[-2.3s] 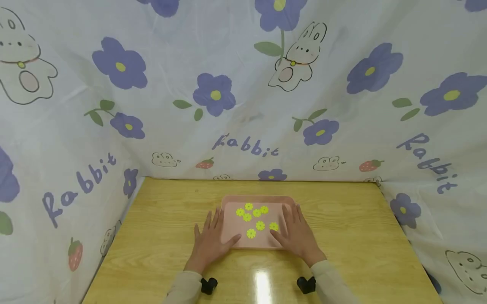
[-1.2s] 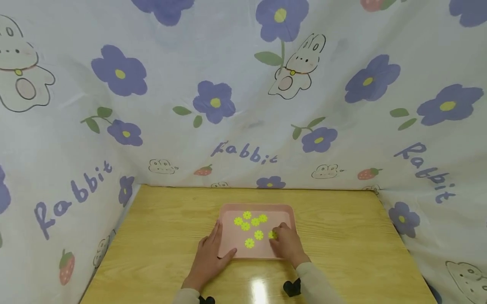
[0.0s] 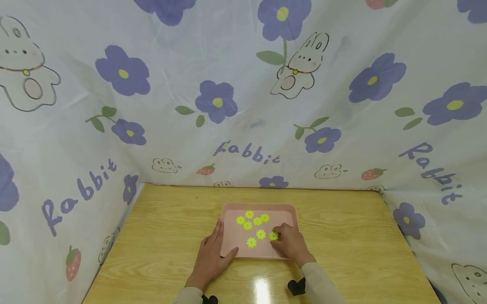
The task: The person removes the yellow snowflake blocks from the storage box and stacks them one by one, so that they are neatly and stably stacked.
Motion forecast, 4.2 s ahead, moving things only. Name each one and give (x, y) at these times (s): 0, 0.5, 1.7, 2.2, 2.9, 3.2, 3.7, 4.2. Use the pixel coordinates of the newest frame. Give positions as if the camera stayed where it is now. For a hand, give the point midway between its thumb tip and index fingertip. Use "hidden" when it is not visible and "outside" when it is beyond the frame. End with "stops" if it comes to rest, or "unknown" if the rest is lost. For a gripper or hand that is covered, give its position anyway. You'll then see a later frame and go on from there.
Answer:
yellow snowflake block: (273, 236) (298, 221) (317, 231) stops
right hand: (264, 236) (289, 220) (308, 229) (293, 212) (260, 228) (254, 233) stops

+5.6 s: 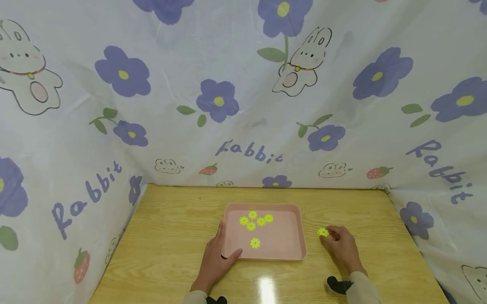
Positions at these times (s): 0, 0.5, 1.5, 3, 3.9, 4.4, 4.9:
yellow snowflake block: (255, 243) (255, 243) (255, 243) (256, 241) (295, 226) (323, 232) (323, 231)
right hand: (315, 231) (313, 231) (276, 217) (248, 240) (285, 225) (315, 230) (313, 229)

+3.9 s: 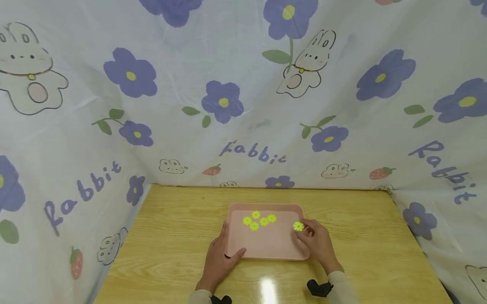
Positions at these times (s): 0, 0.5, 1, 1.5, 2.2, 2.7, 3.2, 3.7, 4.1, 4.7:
yellow snowflake block: (298, 226) (327, 232) stops
right hand: (288, 226) (318, 231) (316, 230) (315, 230) (314, 228) (300, 210) (273, 211) (263, 220) (264, 220) (268, 223)

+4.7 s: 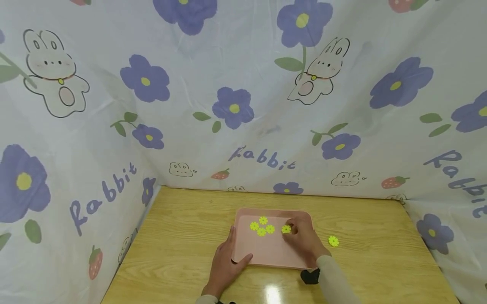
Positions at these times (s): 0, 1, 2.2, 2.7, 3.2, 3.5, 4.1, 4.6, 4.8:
yellow snowflake block: (286, 229) (336, 240) stops
yellow snowflake block: (270, 229) (270, 229) (270, 229) (270, 229) (270, 229) (271, 230) (277, 234) (289, 225) (305, 220)
right hand: (276, 229) (326, 238) (320, 229) (282, 220) (262, 228) (261, 229) (267, 234) (279, 223) (295, 217)

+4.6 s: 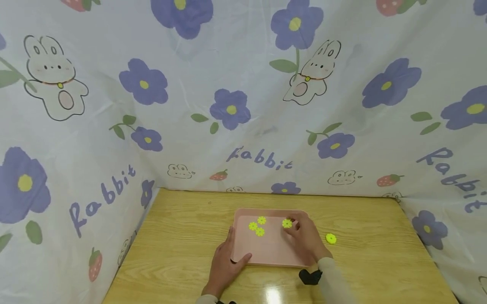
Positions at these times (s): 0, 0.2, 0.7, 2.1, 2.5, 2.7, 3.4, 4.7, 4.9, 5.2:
yellow snowflake block: (287, 224) (302, 218) (335, 233) (331, 238) stops
yellow snowflake block: (260, 231) (260, 231) (260, 231) (260, 231) (260, 231) (260, 231) (260, 231) (304, 226) (325, 225) (337, 234)
right hand: (277, 222) (292, 216) (324, 231) (320, 227) (295, 216) (276, 219) (252, 230) (294, 224) (315, 223) (327, 231)

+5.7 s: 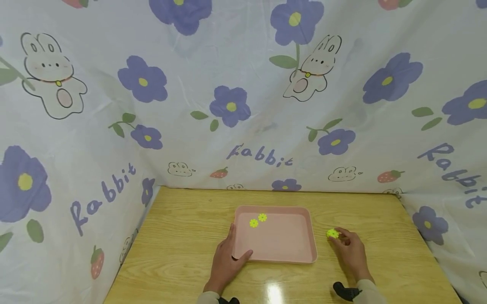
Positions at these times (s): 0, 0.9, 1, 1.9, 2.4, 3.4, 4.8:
yellow snowflake block: (254, 223) (254, 223) (254, 223) (254, 223) (253, 223) (261, 228) (335, 232)
right hand: (323, 231) (323, 231) (324, 230) (273, 202) (247, 221) (252, 229) (325, 230)

